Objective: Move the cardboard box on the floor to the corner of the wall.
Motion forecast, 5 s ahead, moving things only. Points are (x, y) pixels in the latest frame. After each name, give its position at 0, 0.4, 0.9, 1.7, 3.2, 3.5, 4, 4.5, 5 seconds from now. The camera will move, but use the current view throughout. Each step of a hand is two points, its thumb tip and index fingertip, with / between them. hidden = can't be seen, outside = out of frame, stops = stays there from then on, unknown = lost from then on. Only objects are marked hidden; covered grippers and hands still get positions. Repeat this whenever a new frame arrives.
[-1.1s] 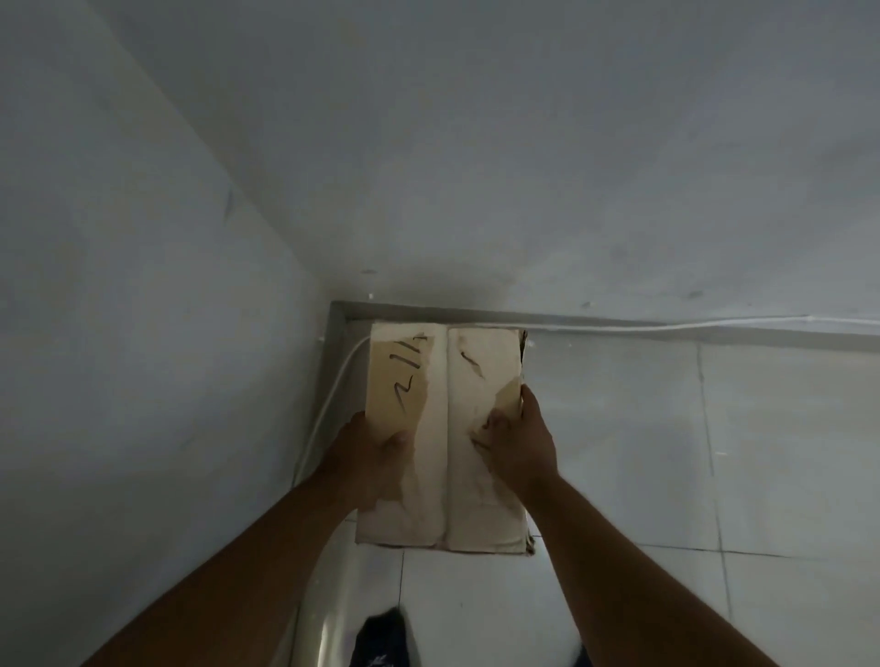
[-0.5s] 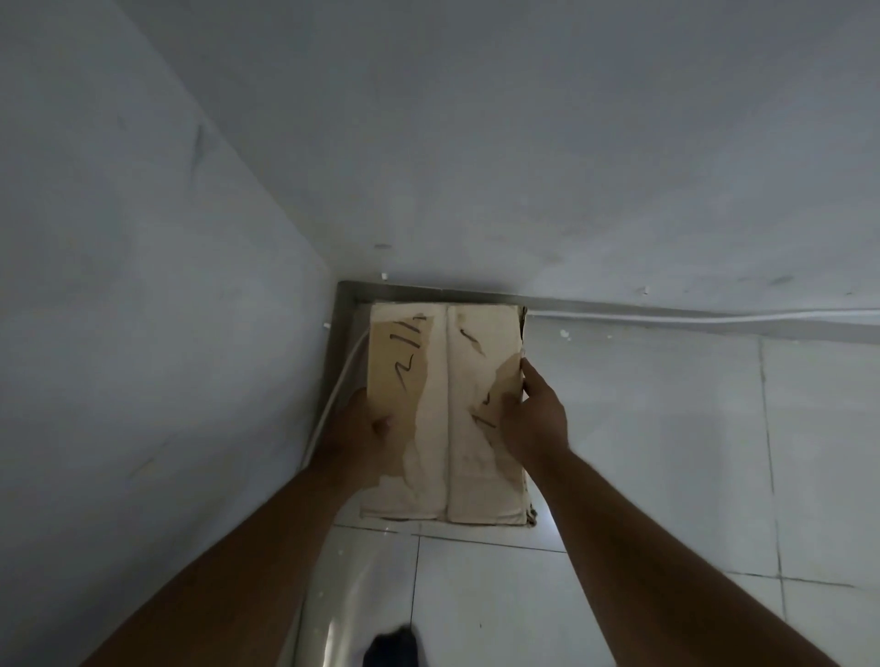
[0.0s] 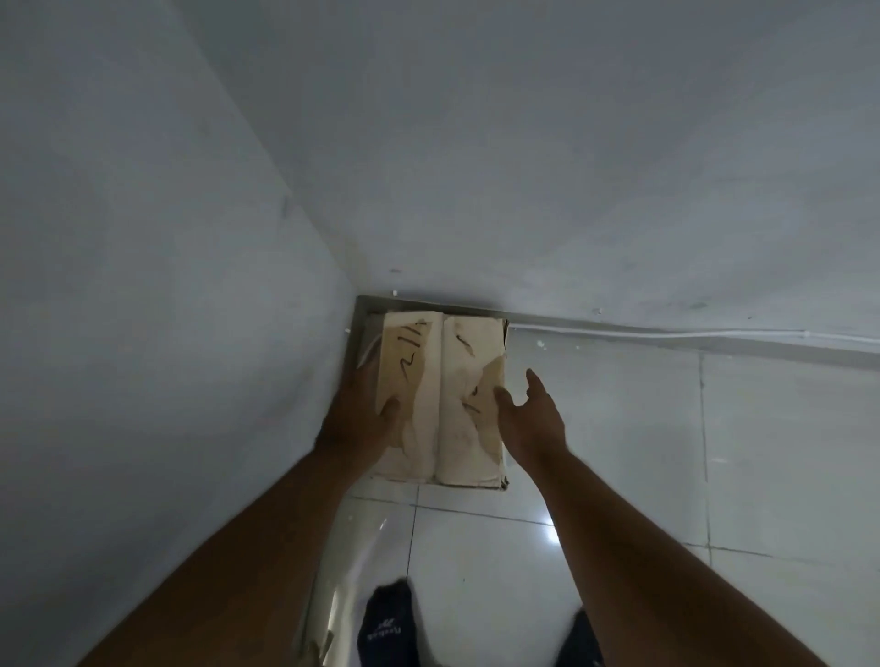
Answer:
left hand: (398, 398)/(380, 354) (429, 483)/(355, 375) unknown
right hand: (498, 387)/(531, 372) (571, 453)/(633, 398) unknown

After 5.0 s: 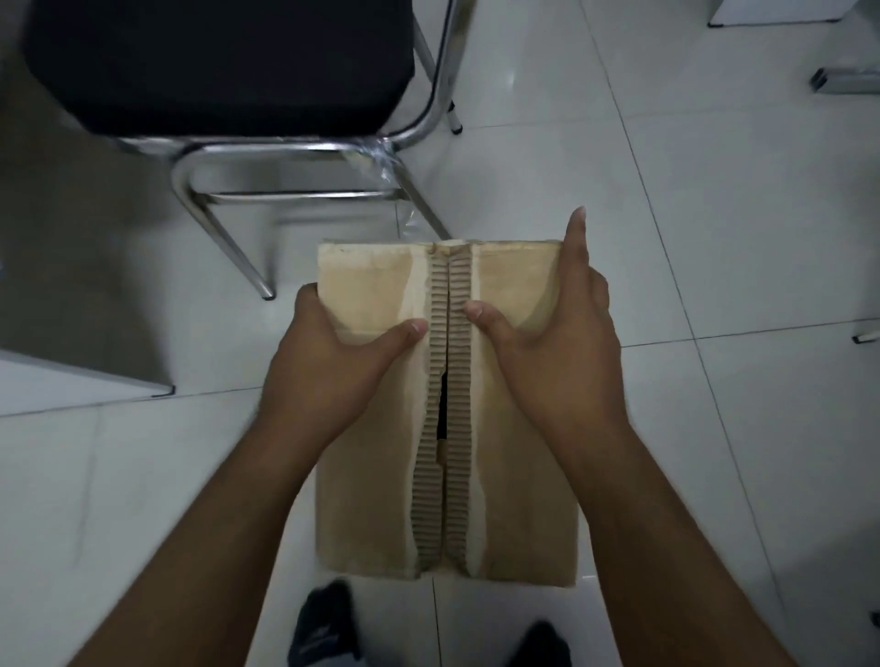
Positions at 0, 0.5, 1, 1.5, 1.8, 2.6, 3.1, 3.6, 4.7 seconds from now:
cardboard box with torn corrugated seam: (445, 410) hidden hidden hidden hidden hidden hidden hidden outside

